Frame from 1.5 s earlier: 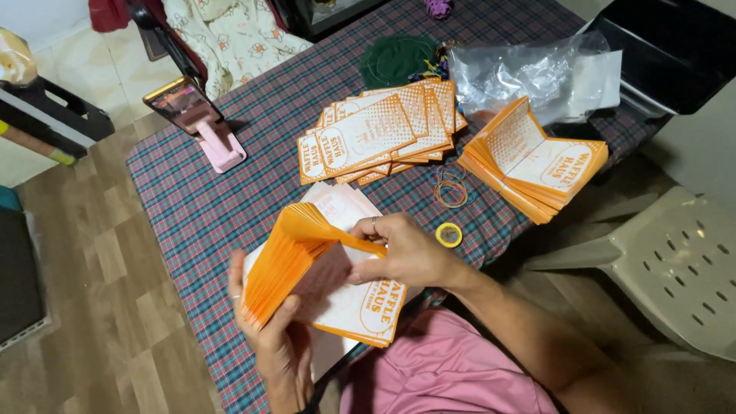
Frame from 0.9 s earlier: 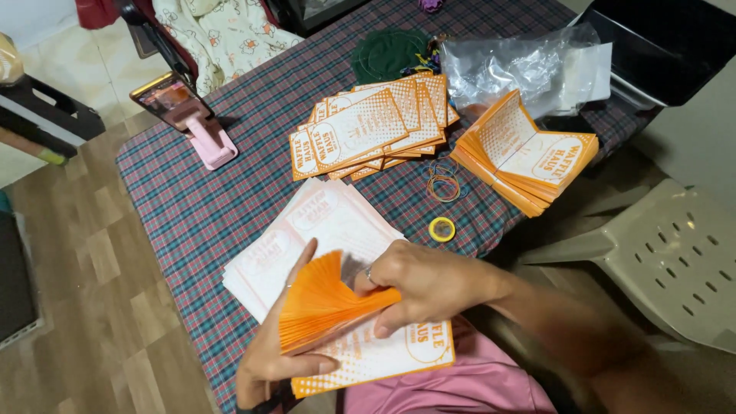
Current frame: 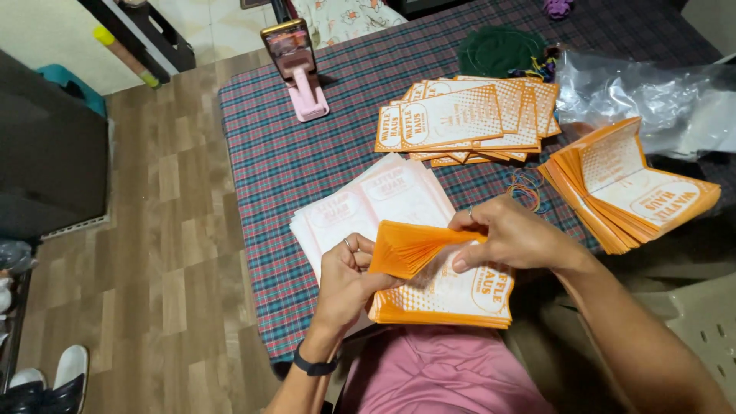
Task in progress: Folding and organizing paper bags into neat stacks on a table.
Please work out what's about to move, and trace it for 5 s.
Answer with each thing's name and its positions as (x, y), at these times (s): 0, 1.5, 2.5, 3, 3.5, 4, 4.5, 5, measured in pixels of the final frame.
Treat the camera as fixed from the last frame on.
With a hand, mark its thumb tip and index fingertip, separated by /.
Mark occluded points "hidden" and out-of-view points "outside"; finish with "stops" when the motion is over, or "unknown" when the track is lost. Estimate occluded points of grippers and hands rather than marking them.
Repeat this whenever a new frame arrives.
thick stack of orange paper bags: (437, 274) (418, 228) (408, 225) (363, 258) (383, 226) (396, 236) (388, 233) (383, 240)
left hand: (406, 283)/(387, 256) (426, 244)/(395, 222) (310, 240)/(311, 220) (323, 218)/(338, 224) (334, 234)/(332, 203) (341, 261)/(331, 227) (371, 259)/(327, 209) (366, 260)/(332, 235)
right hand: (454, 271)/(446, 240) (428, 234)/(438, 241) (525, 179)/(511, 177) (415, 298)/(400, 292) (507, 235)/(435, 186) (431, 247)/(436, 215) (407, 260)/(417, 202) (410, 241)/(421, 196)

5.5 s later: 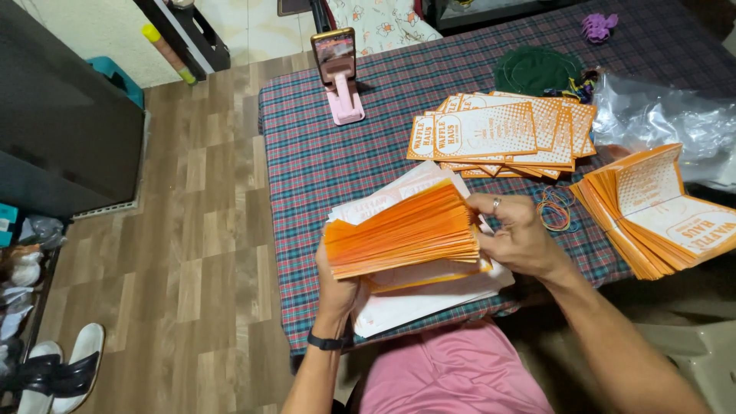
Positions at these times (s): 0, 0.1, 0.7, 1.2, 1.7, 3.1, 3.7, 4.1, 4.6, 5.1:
thick stack of orange paper bags: (403, 236) (406, 233) (421, 224) (426, 234) (431, 240) (386, 230) (403, 258) (407, 244) (399, 252) (432, 331)
left hand: (388, 257)/(353, 230) (386, 253)/(341, 220) (414, 259)/(381, 214) (426, 262)/(386, 206) (418, 271)/(380, 214) (368, 238)/(336, 235) (379, 279)/(342, 218) (392, 263)/(357, 217) (354, 250)/(344, 243) (407, 321)/(407, 252)
right hand: (455, 236)/(456, 215) (454, 225)/(455, 216) (496, 282)/(466, 134) (421, 268)/(440, 221) (420, 281)/(448, 228) (436, 264)/(438, 225) (444, 267)/(445, 225) (429, 266)/(440, 218) (443, 264)/(447, 229) (465, 326)/(465, 311)

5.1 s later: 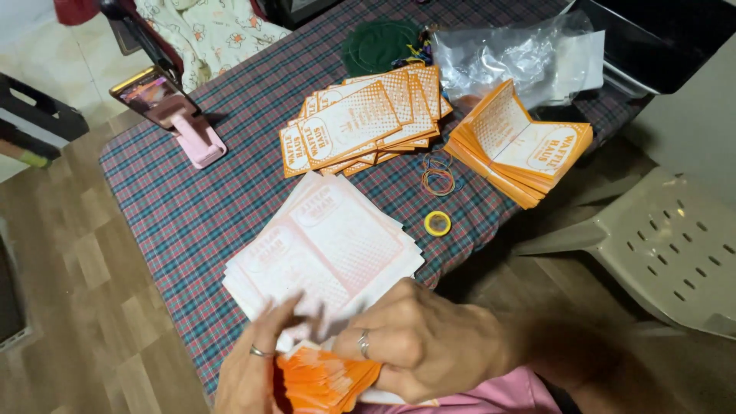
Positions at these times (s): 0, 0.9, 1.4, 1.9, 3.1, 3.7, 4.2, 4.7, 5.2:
thick stack of orange paper bags: (330, 380) (289, 325) (280, 316) (302, 311) (356, 297) (337, 297) (313, 286) (338, 289) (334, 268)
dark rubber band: hidden (432, 175) (432, 161) (424, 174) (321, 270) (369, 276) (323, 283) (339, 289) (352, 275)
left hand: (313, 372)/(295, 295) (271, 352)/(250, 326) (262, 346)/(240, 322) (278, 312)/(237, 274) (319, 363)/(343, 327) (295, 360)/(310, 364) (291, 305)/(275, 326) (311, 311)/(264, 297) (318, 272)/(305, 252)
right hand: (344, 374)/(342, 356) (444, 162)/(432, 160) (429, 152)/(430, 143) (427, 159)/(405, 152) (372, 288)/(317, 261) (391, 282)/(352, 214) (364, 265)/(374, 246) (353, 275)/(340, 249) (346, 286)/(361, 216)

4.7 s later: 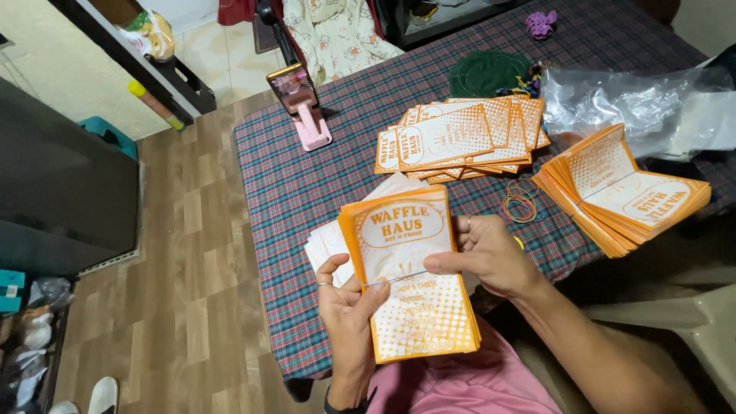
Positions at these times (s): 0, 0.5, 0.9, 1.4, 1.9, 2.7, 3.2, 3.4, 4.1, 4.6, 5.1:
thick stack of orange paper bags: (411, 274) (431, 250) (525, 224) (672, 152) (641, 166) (641, 174) (625, 184) (627, 185) (625, 185) (616, 168) (615, 166)
banded bundle of orange paper bags: (616, 192) (616, 192) (616, 192) (616, 192) (616, 192) (616, 192) (616, 192) (616, 192) (611, 214) (602, 203) (595, 200)
dark rubber band: (412, 274) (441, 262) (529, 228) (673, 156) (636, 170) (632, 171) (621, 182) (625, 182) (617, 181) (607, 168) (604, 166)
left hand: (385, 284)/(346, 262) (396, 254)/(387, 236) (497, 209)/(487, 195) (618, 129)/(582, 113) (590, 145)/(570, 138) (634, 145)/(647, 125) (618, 156)/(630, 139) (620, 158)/(628, 139) (590, 161)/(561, 156) (578, 154)/(545, 147) (582, 149)/(556, 136)
right hand: (427, 265)/(419, 240) (420, 271)/(446, 217) (534, 243)/(536, 220) (688, 168)/(678, 153) (650, 180)/(660, 181) (625, 190)/(659, 166) (610, 212)/(646, 176) (612, 212)/(648, 176) (661, 199)/(654, 219) (648, 177)/(647, 186) (645, 184)/(641, 197)

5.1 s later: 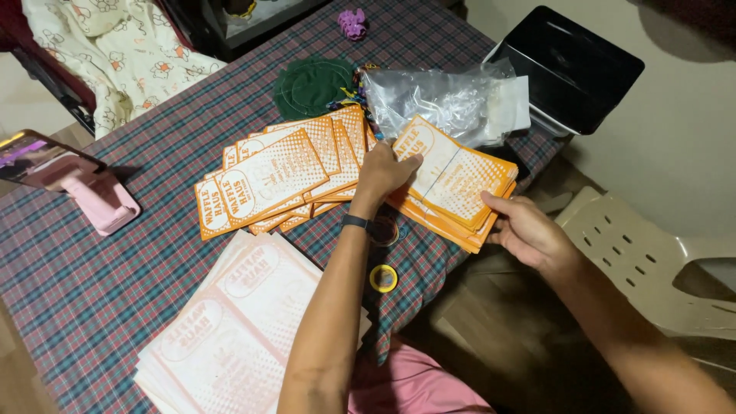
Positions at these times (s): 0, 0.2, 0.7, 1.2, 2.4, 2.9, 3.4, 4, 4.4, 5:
thick stack of orange paper bags: (451, 173) (449, 168) (449, 169) (436, 162) stops
Waffle Haus paper bag: hidden hidden hidden hidden (125, 385) outside outside outside outside (203, 387)
Waffle Haus paper bag: (273, 176) (273, 176) (273, 176) (273, 176) (240, 287) (226, 307) hidden hidden hidden hidden
left hand: (420, 159)/(395, 146) (418, 155)/(392, 145) (414, 151)/(391, 139) (313, 175)/(302, 169) (234, 361)/(181, 340) (182, 413)/(135, 377) outside/(145, 406) outside/(170, 393) outside/(178, 407) outside
right hand: (478, 191)/(479, 195) (476, 184)/(482, 189) (473, 187)/(478, 190) (432, 181)/(433, 147) (223, 356)/(211, 333) (189, 406)/(181, 399) (257, 341)/(242, 274) (280, 327)/(279, 311) (291, 316)/(288, 289) (294, 304)/(264, 322)

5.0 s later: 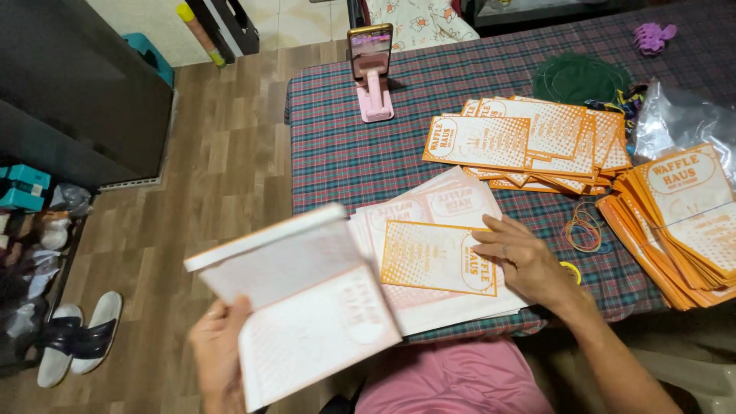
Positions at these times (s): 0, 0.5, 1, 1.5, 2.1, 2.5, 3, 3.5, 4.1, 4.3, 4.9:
Waffle Haus paper bag: (439, 258) (418, 253) (394, 248) (394, 248) (394, 248) (394, 248) (394, 248) (394, 248) (394, 248) (394, 248) hidden
Waffle Haus paper bag: (301, 305) (428, 292) (445, 254) (490, 236) (490, 236) hidden hidden hidden hidden hidden hidden
Waffle Haus paper bag: hidden hidden (276, 296) (421, 292) (444, 247) (419, 217) hidden hidden hidden hidden hidden
Waffle Haus paper bag: hidden hidden hidden hidden (266, 302) (417, 290) (452, 258) (483, 262) stops
Waffle Haus paper bag: (477, 143) (477, 143) (477, 143) (477, 143) (477, 143) (477, 143) (477, 143) (492, 166) (503, 206) (494, 228) (495, 259)
left hand: (249, 297)/(256, 297) (367, 280)/(371, 267) (232, 298)/(234, 298) (363, 283)/(365, 275) (222, 305)/(224, 313) (353, 275)/(353, 276) (384, 240)/(402, 245) (475, 224)/(462, 177) (494, 252)/(479, 191) (477, 254)/(485, 211) (432, 238)/(439, 237)
right hand: (498, 249)/(472, 248) (481, 265)/(489, 245) (502, 254)/(488, 248) (475, 265)/(483, 250) (499, 256)/(491, 249) (468, 289)/(466, 258) (531, 176)/(519, 164) (534, 171)/(520, 162) (493, 234)/(493, 220) (497, 233)/(487, 216) (525, 234)/(541, 213)

